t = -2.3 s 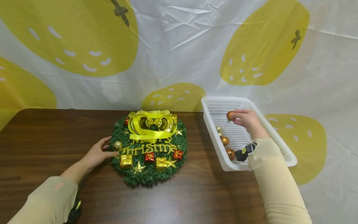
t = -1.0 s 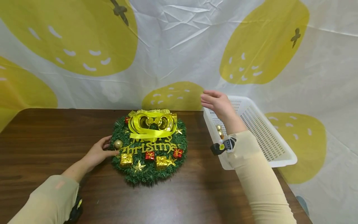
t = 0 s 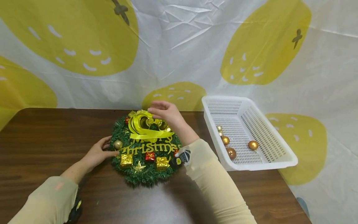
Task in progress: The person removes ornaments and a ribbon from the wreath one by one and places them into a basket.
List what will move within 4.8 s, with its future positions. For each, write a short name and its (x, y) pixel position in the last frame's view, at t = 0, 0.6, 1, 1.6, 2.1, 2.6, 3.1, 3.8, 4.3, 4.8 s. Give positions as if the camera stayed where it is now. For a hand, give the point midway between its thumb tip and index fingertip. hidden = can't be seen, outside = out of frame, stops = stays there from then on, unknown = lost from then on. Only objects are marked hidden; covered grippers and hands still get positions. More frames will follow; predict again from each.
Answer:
pale gold ball ornament: (118, 144) (118, 144) (118, 144) (118, 145) (117, 145) (117, 145) (118, 141) (124, 131) (130, 123) (144, 114)

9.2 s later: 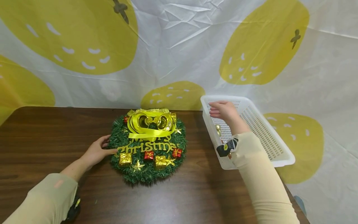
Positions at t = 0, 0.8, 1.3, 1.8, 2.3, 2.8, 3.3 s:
yellow satin ribbon: (151, 125) (151, 125) (151, 126) (151, 128) (153, 127) (155, 123) (159, 117)
right hand: (211, 104) (181, 115) (177, 122) (175, 125) (179, 121) (182, 110) (188, 101)

